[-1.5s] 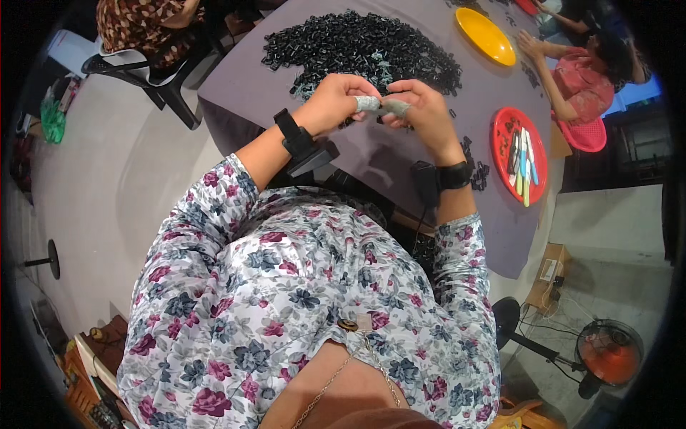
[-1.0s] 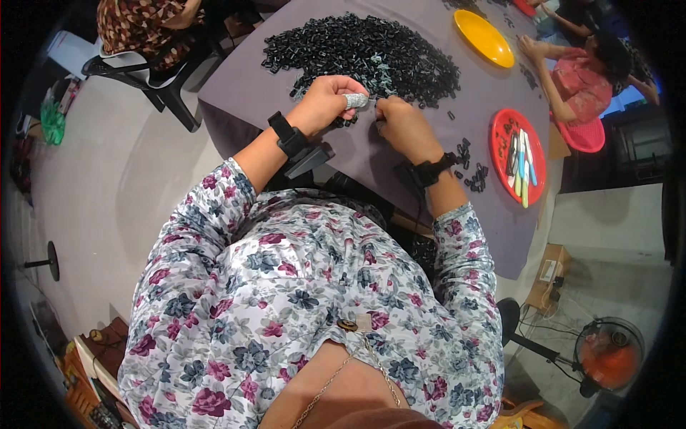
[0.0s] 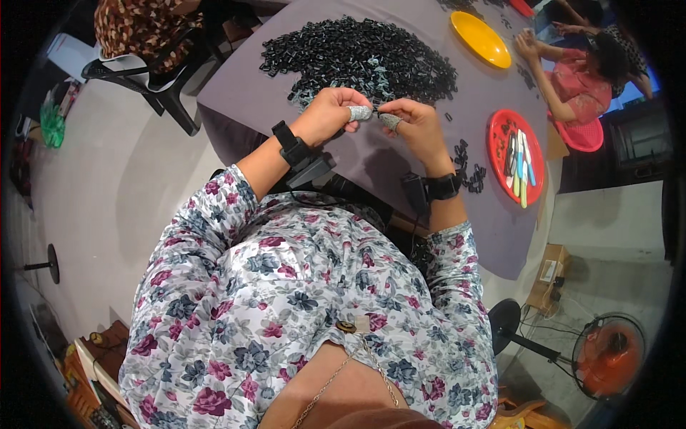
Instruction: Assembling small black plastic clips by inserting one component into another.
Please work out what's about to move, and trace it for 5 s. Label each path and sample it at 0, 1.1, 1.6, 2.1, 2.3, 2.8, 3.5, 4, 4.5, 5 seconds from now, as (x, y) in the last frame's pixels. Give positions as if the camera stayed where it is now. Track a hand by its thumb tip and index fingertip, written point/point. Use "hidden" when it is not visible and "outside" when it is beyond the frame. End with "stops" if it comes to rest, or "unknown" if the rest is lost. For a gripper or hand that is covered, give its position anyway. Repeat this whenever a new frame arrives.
small black plastic clip: (375, 112) (374, 126) (378, 129) hidden hidden hidden hidden hidden hidden hidden
left hand: (365, 110)/(370, 109) (365, 117)/(373, 112) (366, 118)/(374, 113) (370, 119)/(377, 114) (370, 121)/(379, 115) (366, 151)/(382, 137) (368, 99)/(382, 95) (362, 109)/(376, 105) (378, 121)/(397, 119) (388, 125)/(403, 125)
right hand: (386, 118)/(380, 109) (377, 136)/(368, 120) (382, 138)/(374, 119) (381, 137)/(379, 119) (380, 139)/(381, 122) (369, 163)/(379, 148) (454, 155)/(459, 148) (418, 135)/(411, 126) (407, 132)/(406, 124) (411, 135)/(406, 124)

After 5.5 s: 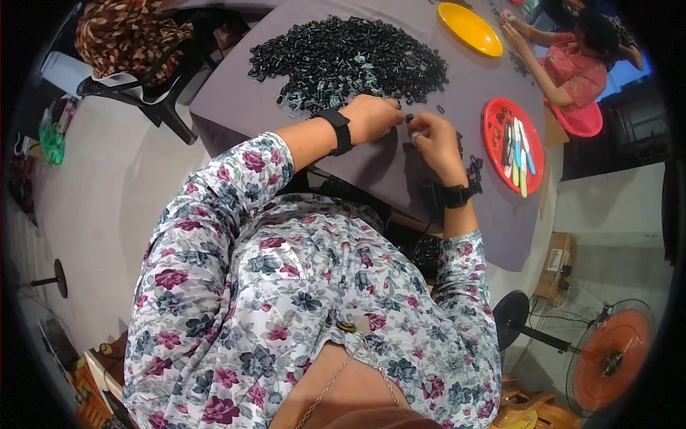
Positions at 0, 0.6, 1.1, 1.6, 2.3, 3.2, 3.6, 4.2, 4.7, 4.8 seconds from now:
small black plastic clip: (408, 118) (398, 118) (381, 123) (379, 128) (384, 116) hidden hidden hidden hidden hidden
small black plastic clip: hidden hidden hidden hidden hidden hidden hidden (398, 103) (380, 122) (381, 122)
left hand: (381, 125)/(395, 122) (381, 126)/(385, 125) (369, 122)/(378, 118) (364, 130)/(373, 126) (354, 124)/(361, 123) (344, 110)/(348, 108) (346, 111)/(353, 110) (350, 111)/(356, 109) (359, 120)/(365, 117) (359, 121)/(365, 117)
right hand: (417, 136)/(415, 127) (406, 135)/(403, 123) (388, 128)/(388, 118) (383, 135)/(383, 126) (393, 130)/(389, 113) (444, 145)/(443, 136) (446, 136)/(446, 128) (407, 115)/(403, 106) (387, 126)/(381, 117) (388, 126)/(382, 117)

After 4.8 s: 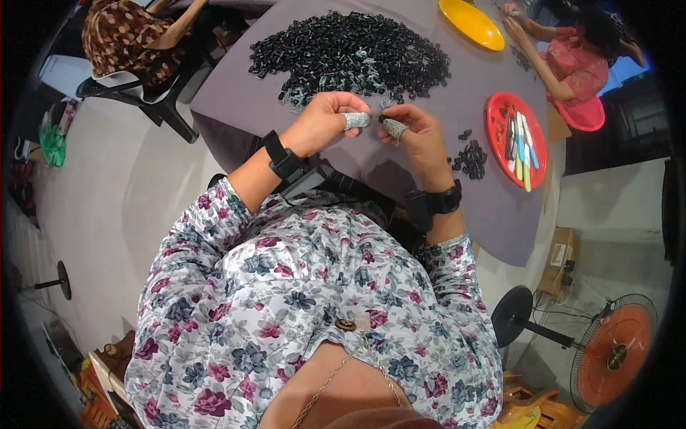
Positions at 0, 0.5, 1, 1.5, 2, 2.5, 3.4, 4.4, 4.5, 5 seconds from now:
small black plastic clip: (383, 118) (378, 121) (383, 113) (377, 128) (376, 132) (375, 135) (376, 137) hidden hidden hidden
left hand: (361, 117)/(367, 113) (358, 121)/(368, 116) (358, 119)/(369, 113) (362, 123)/(374, 109) (363, 125)/(370, 115) (363, 130)/(372, 119) (362, 131)/(373, 115) (344, 111)/(351, 102) (343, 112)/(352, 104) (355, 107)/(365, 103)
right hand: (390, 122)/(384, 113) (380, 130)/(372, 117) (390, 120)/(384, 109) (386, 135)/(375, 114) (380, 142)/(366, 124) (380, 141)/(369, 125) (371, 141)/(371, 123) (444, 139)/(449, 132) (440, 135)/(444, 128) (414, 122)/(406, 114)

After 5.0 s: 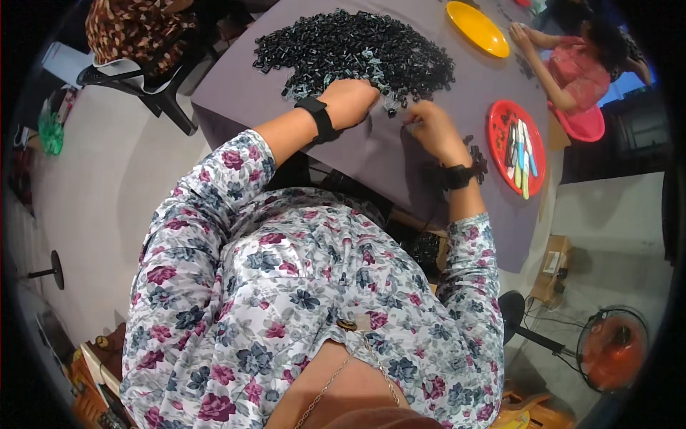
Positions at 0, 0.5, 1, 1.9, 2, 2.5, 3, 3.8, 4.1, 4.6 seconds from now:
left hand: (359, 107)/(368, 103) (360, 103)/(366, 99) (346, 109)/(354, 108) (349, 108)/(358, 107) (349, 108)/(357, 107) (355, 109)/(363, 110) (362, 116)/(371, 114) (354, 93)/(363, 83) (309, 120)/(314, 106) (332, 95)/(336, 80)
right hand: (416, 125)/(409, 116) (408, 122)/(407, 115) (410, 129)/(405, 121) (405, 125)/(403, 117) (406, 123)/(403, 115) (407, 119)/(401, 110) (388, 127)/(379, 105) (396, 134)/(394, 127) (394, 142)/(390, 134) (360, 119)/(348, 107)

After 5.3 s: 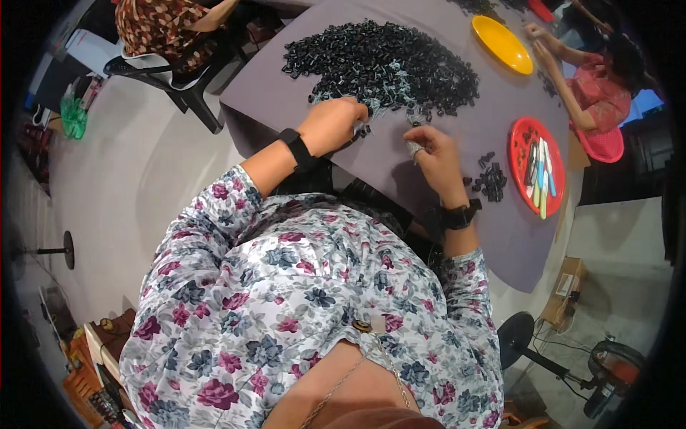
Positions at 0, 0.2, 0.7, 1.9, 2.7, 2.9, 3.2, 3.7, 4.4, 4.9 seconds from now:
small gray clip insert: hidden hidden hidden hidden (393, 115) (397, 122) (399, 125) (396, 125) (397, 130) hidden
left hand: (346, 125)/(360, 118) (339, 129)/(353, 121) (360, 128)/(371, 121) (368, 126)/(381, 119) (385, 115)/(389, 117) (389, 119)/(394, 121) (390, 120)/(393, 122) (388, 120)/(392, 123) (388, 128)/(395, 130) (390, 118)/(395, 119)
right hand: (412, 148)/(406, 138) (411, 160)/(404, 148) (410, 160)/(403, 151) (414, 147)/(405, 136) (410, 140)/(404, 125) (408, 133)/(406, 119) (402, 133)/(402, 115) (402, 132)/(401, 116) (405, 138)/(400, 118) (407, 138)/(401, 120)

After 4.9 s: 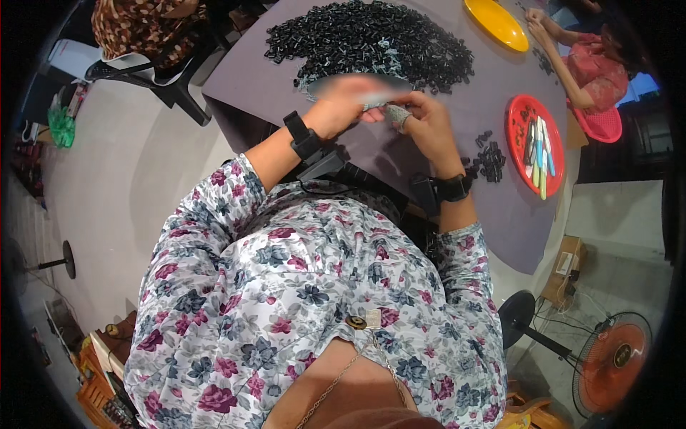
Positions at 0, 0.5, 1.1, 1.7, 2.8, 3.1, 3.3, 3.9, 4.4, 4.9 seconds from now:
small black plastic clip: hidden (407, 127) (404, 123) (402, 103) (392, 112) (393, 113) (392, 114) (396, 111) (392, 126) hidden
small gray clip insert: hidden hidden (383, 93) (391, 101) (389, 110) (389, 111) (389, 112) (393, 110) hidden hidden
left hand: (379, 96)/(385, 97) (383, 95)/(388, 93) (374, 91)/(378, 91) (382, 103)/(384, 102) (383, 108)/(386, 107) (383, 111)/(387, 109) (383, 111)/(387, 110) (384, 110)/(390, 108) (385, 118)/(397, 106) (377, 125)/(395, 109)
right hand: (397, 116)/(390, 97) (401, 100)/(396, 95) (415, 125)/(412, 114) (408, 111)/(405, 103) (400, 120)/(396, 112) (401, 120)/(396, 115) (400, 120)/(397, 114) (403, 116)/(399, 108) (396, 133)/(387, 116) (387, 134)/(391, 120)

